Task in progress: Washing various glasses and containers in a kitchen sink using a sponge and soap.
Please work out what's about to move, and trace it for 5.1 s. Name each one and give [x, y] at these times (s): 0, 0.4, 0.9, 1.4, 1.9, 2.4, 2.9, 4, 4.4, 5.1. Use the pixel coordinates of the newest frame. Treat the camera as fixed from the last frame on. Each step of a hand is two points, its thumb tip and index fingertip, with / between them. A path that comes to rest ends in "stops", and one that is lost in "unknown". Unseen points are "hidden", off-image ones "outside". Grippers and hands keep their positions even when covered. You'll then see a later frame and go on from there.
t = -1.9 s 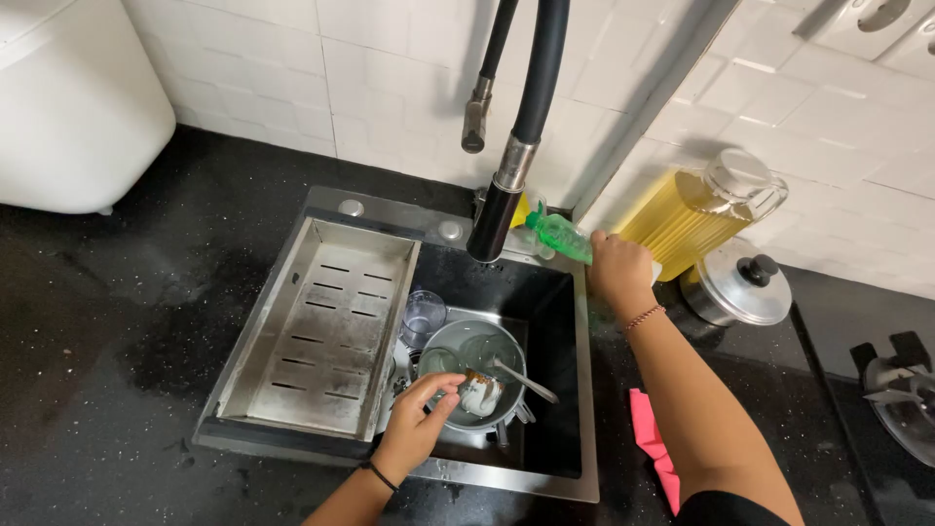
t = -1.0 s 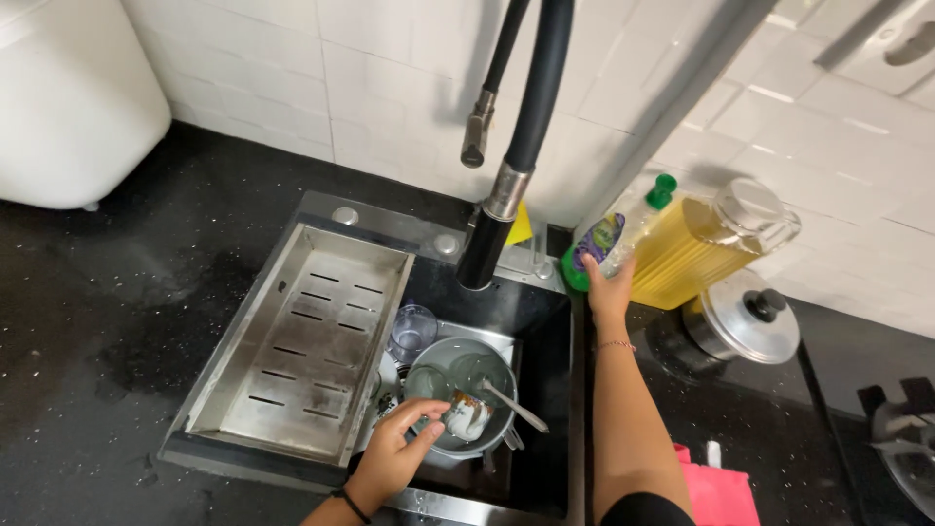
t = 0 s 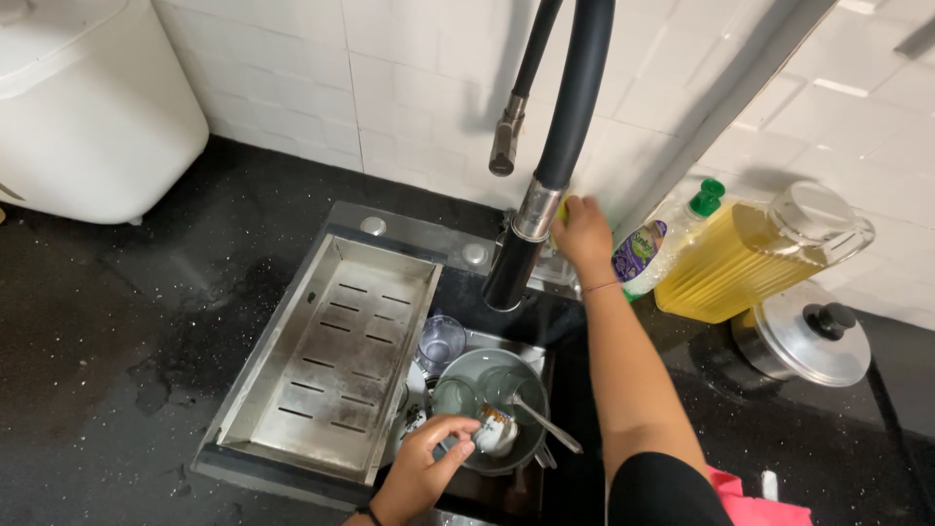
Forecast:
yellow sponge: [564, 212] [560, 211] [585, 204] [545, 307] [533, 392] [488, 407] hidden [486, 407] [508, 397] [543, 437]
clear glass mug: [454, 397] [454, 397] [454, 397] [454, 397] [454, 397] [454, 397] [454, 397] [454, 397] [464, 387] [468, 439]
left hand: [470, 448]/[475, 428] [470, 447]/[475, 428] [472, 450]/[477, 430] [467, 439]/[469, 421] [474, 441]/[473, 423] [425, 491]/[431, 469] outside/[313, 516] outside [341, 525]/[354, 501] [444, 405]/[458, 387]
right hand: [558, 218]/[566, 210] [551, 224]/[563, 206] [572, 201]/[582, 209] [564, 282]/[547, 297] [523, 407]/[534, 385] [489, 421]/[484, 406] [461, 413]/[467, 419] [472, 398]/[470, 394] [500, 378]/[489, 377] [570, 417]/[547, 427]

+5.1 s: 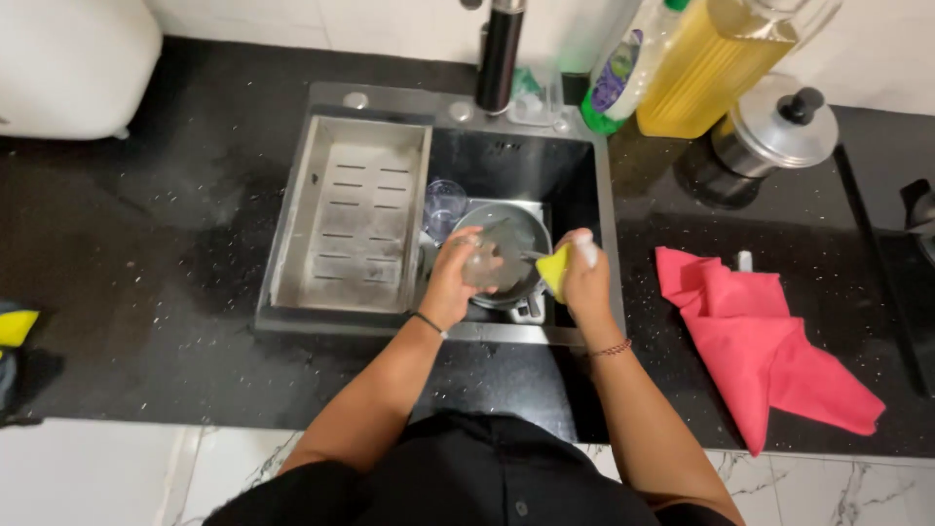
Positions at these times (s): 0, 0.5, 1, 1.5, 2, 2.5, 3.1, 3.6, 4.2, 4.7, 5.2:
yellow sponge: [555, 269] [488, 289] [482, 293] [487, 292] [489, 286] [485, 291] [448, 301] [439, 283] [451, 267] [438, 282] [452, 271]
clear glass mug: [494, 263] [486, 266] [487, 267] [481, 269] [483, 266] [493, 271] [457, 280] [440, 281] [448, 257] stops
left hand: [467, 244]/[477, 231] [482, 259]/[485, 248] [490, 264]/[488, 250] [466, 253]/[473, 241] [468, 242]/[477, 242] [482, 245]/[485, 241] [450, 253]/[456, 249] [444, 269]/[446, 250] [447, 259]/[446, 235] [445, 248]/[449, 237] [451, 257]/[451, 236]
right hand: [577, 234]/[558, 251] [493, 294]/[480, 267] [490, 298]/[477, 281] [488, 313]/[482, 280] [507, 300]/[496, 283] [483, 312]/[476, 276] [442, 321]/[436, 284] [437, 322]/[444, 272] [450, 288]/[451, 257] [437, 309]/[426, 267] [440, 302]/[442, 271]

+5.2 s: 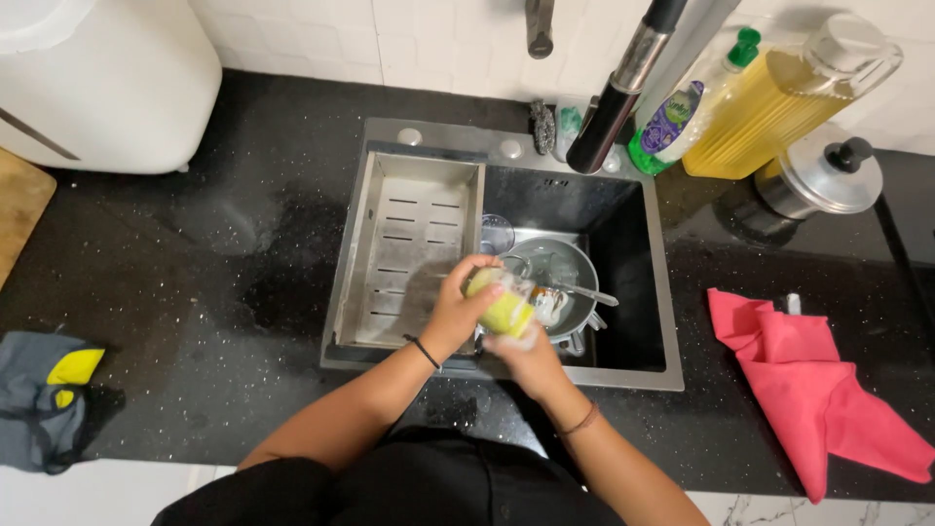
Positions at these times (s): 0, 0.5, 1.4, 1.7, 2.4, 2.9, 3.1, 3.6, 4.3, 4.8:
yellow sponge: [503, 307] [501, 314] [509, 308] [501, 330] [492, 324] [511, 315] [531, 307] [500, 294] [533, 297] [530, 304]
clear glass mug: [498, 297] [500, 297] [504, 301] [501, 303] [493, 304] [512, 303] [510, 303] [496, 271] [499, 284] [493, 292]
left hand: [502, 293]/[500, 271] [500, 289]/[498, 267] [507, 308]/[502, 273] [504, 286]/[505, 273] [492, 283]/[494, 276] [504, 285]/[505, 267] [490, 262]/[502, 268] [475, 255]/[485, 245] [464, 254]/[492, 248] [458, 253]/[494, 252]
right hand: [492, 340]/[491, 307] [490, 338]/[492, 304] [488, 345]/[485, 315] [495, 337]/[482, 315] [496, 339]/[488, 323] [492, 332]/[496, 306] [515, 325]/[523, 304] [480, 309]/[499, 298] [513, 295]/[553, 257] [508, 313]/[546, 270]

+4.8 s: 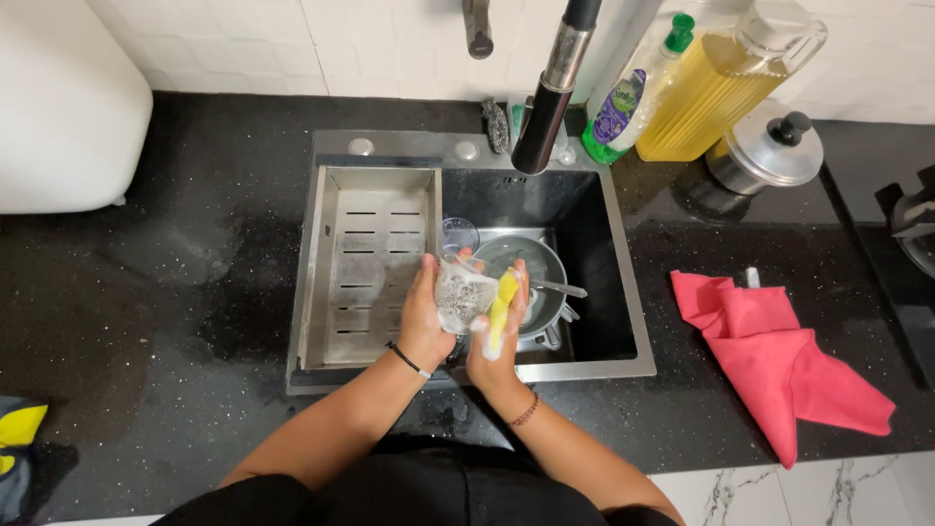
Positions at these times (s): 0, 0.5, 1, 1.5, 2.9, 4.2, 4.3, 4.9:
yellow sponge: [501, 305] [512, 291] [509, 308] [522, 275] [546, 244] [532, 266] [536, 256] [518, 302]
clear glass mug: [465, 295] [471, 299] [482, 289] [473, 319] [516, 276] [508, 282] [504, 280] [489, 280]
left hand: [426, 259]/[462, 255] [434, 265]/[458, 264] [464, 278]/[470, 254] [462, 299]/[483, 289] [499, 290]/[507, 287] [474, 283]/[490, 271] [471, 277]/[481, 268] [490, 282]/[470, 263]
right hand: [480, 316]/[515, 269] [500, 306]/[505, 262] [467, 322]/[514, 278] [514, 284]/[504, 264] [546, 239]/[526, 227] [529, 254]/[508, 255] [531, 253]/[522, 235] [507, 300]/[501, 283]

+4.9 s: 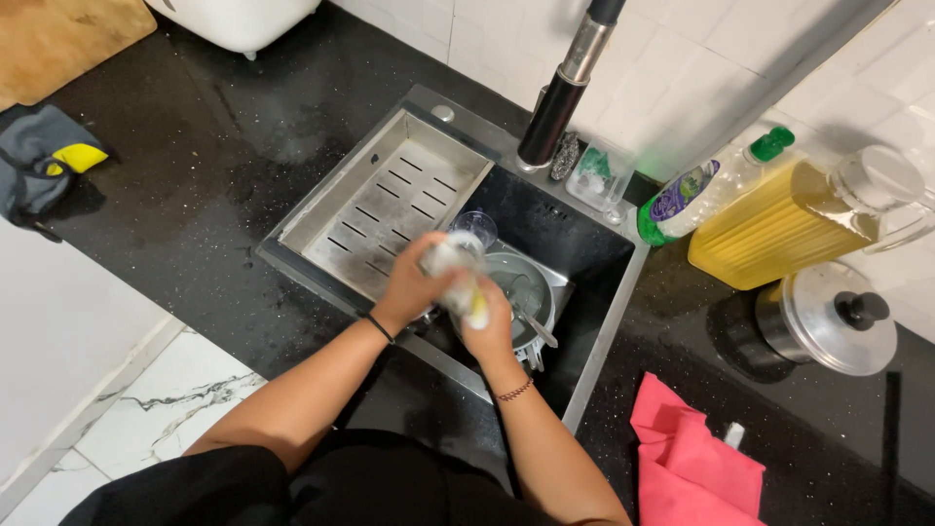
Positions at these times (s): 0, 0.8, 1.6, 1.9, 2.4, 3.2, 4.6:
yellow sponge: [475, 305] [469, 308] [447, 275] [458, 280] [483, 286] [485, 309] [508, 294]
clear glass mug: [454, 264] [458, 265] [451, 252] [461, 253] [459, 270] [470, 280] [474, 298]
left hand: [453, 265]/[449, 241] [461, 266]/[456, 247] [423, 232]/[450, 240] [429, 234]/[452, 237] [428, 236]/[446, 237] [475, 287]/[471, 261] [463, 304]/[472, 310]
right hand: [466, 298]/[470, 280] [442, 302]/[444, 284] [431, 306]/[453, 267] [438, 292]/[462, 262] [488, 281]/[500, 266] [479, 289]/[491, 285] [508, 265]/[498, 262]

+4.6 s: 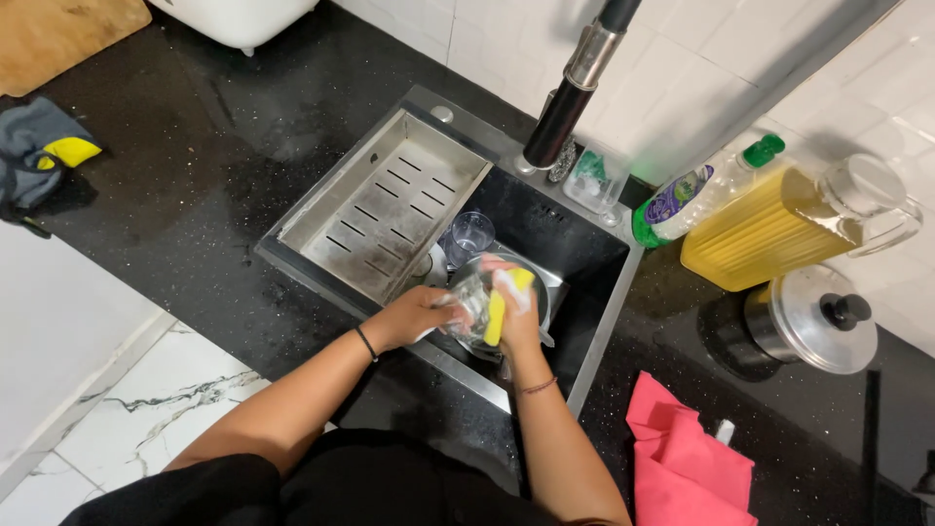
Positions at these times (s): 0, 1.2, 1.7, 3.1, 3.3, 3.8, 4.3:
yellow sponge: [504, 301] [401, 290] [453, 273] [431, 264] [418, 264] [402, 268] [363, 266]
clear glass mug: [470, 305] [404, 264] [407, 266] [397, 265] [393, 282] [396, 242] [396, 230]
left hand: [459, 312]/[468, 317] [389, 251]/[419, 254] [382, 245]/[413, 253] [375, 242]/[388, 251] [374, 259]/[386, 270] [372, 232]/[395, 238] [371, 225]/[392, 228]
right hand: [504, 273]/[495, 269] [394, 275]/[420, 256] [456, 253]/[439, 241] [421, 248]/[427, 231] [412, 249]/[417, 232] [401, 257]/[438, 237] [365, 272]/[364, 239]

